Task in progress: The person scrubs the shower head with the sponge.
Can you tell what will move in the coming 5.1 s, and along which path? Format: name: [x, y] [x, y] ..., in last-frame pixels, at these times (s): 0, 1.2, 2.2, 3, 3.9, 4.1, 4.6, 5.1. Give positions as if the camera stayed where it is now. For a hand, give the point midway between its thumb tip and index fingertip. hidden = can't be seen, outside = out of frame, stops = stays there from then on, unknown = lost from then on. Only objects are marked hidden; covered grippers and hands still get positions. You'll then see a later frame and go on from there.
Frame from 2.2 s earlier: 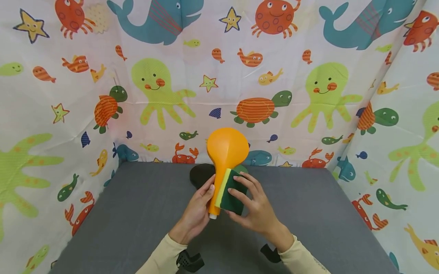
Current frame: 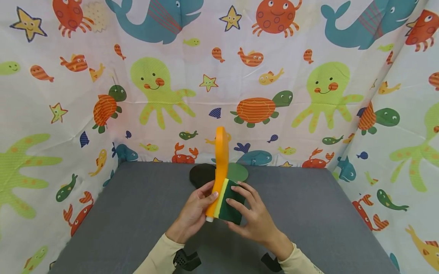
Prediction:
orange shower head: [222, 164] [220, 162] [222, 164] [225, 166] [224, 167] [225, 168] [226, 171] [224, 174]
green and yellow sponge: [230, 201] [228, 204] [230, 200] [233, 196] [232, 197] [233, 195] [237, 190] [239, 188]
right hand: [228, 209] [225, 213] [226, 209] [229, 205] [228, 206] [230, 202] [234, 198] [237, 196]

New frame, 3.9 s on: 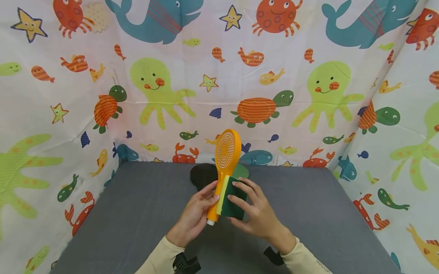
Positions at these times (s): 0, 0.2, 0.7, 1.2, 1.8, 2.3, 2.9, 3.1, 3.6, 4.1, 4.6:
orange shower head: [225, 167] [225, 168] [227, 170] [225, 173] [224, 179] [225, 184] [223, 182] [222, 184] [222, 190] stops
green and yellow sponge: [233, 197] [234, 195] [238, 190] [240, 188] [247, 186] [252, 184] [247, 189] [250, 188] [256, 186] stops
left hand: [221, 187] [221, 188] [222, 190] [220, 193] [217, 197] [216, 202] [214, 201] [212, 202] stops
right hand: [229, 206] [231, 202] [235, 198] [238, 196] [245, 194] [252, 192] [247, 197] [249, 197] [256, 193] stops

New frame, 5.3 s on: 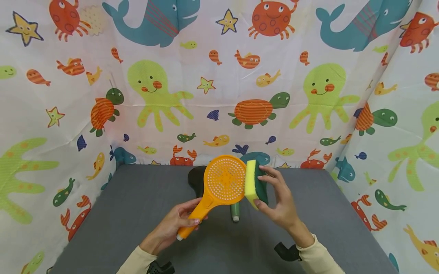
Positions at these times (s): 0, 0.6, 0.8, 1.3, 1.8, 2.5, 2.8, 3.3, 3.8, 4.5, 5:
orange shower head: [216, 193] [214, 189] [214, 191] [216, 196] [216, 187] [219, 184] [220, 185] [223, 185] stops
green and yellow sponge: [256, 184] [253, 188] [254, 187] [257, 185] [251, 184] [246, 184] [250, 179] [246, 183] [248, 180] [245, 184] [248, 178]
left hand: [206, 207] [204, 204] [204, 205] [205, 209] [207, 203] [211, 200] [212, 202] stops
right hand: [257, 187] [254, 191] [256, 190] [259, 187] [249, 190] [241, 190] [245, 186] [240, 190] [242, 188] [240, 191] [243, 186]

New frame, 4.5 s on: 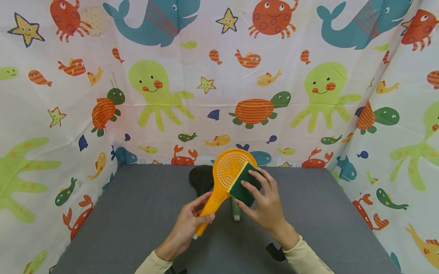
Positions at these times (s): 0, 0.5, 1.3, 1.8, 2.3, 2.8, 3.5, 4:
orange shower head: [225, 185] [224, 186] [225, 186] [225, 191] [227, 188] [228, 189] [229, 191] [230, 192]
green and yellow sponge: [246, 183] [248, 178] [242, 183] [247, 176] [240, 181] [242, 179] [238, 179] [236, 177]
right hand: [241, 191] [244, 186] [238, 190] [242, 184] [236, 188] [237, 186] [233, 186] [232, 184]

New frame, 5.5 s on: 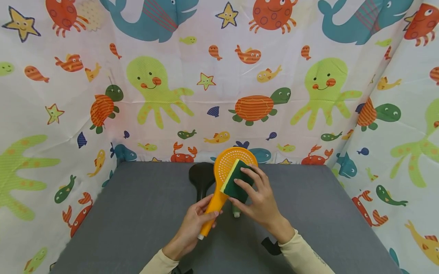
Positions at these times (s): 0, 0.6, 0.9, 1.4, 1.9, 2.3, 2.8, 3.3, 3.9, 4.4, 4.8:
orange shower head: [227, 184] [227, 179] [227, 178] [226, 175] [227, 175] [226, 174] [226, 172] [224, 171] [223, 169] stops
green and yellow sponge: [238, 181] [237, 184] [235, 187] [229, 197] [230, 191] [228, 199] [225, 205] [226, 203] [227, 202] [226, 202] [224, 207]
left hand: [221, 201] [217, 192] [218, 191] [217, 189] [218, 189] [218, 188] [216, 187] stops
right hand: [234, 190] [233, 192] [231, 195] [225, 205] [227, 201] [225, 209] [222, 214] [223, 213] [224, 211] [223, 211] [221, 215]

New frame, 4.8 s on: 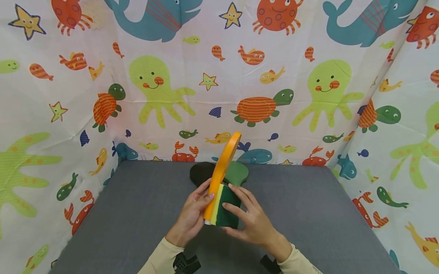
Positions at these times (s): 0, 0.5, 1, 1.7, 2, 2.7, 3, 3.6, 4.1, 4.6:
orange shower head: [222, 167] [224, 168] [226, 169] [229, 173] [230, 174] [227, 180] [226, 183] stops
green and yellow sponge: [226, 206] [230, 198] [227, 206] [236, 195] [242, 189] [256, 180] [259, 179] [257, 183] [262, 180] [256, 183]
left hand: [216, 185] [218, 186] [218, 187] [220, 191] [219, 192] [216, 197] [213, 199] stops
right hand: [223, 215] [227, 207] [223, 215] [233, 201] [240, 195] [255, 188] [260, 185] [256, 190] [260, 185] [253, 188]

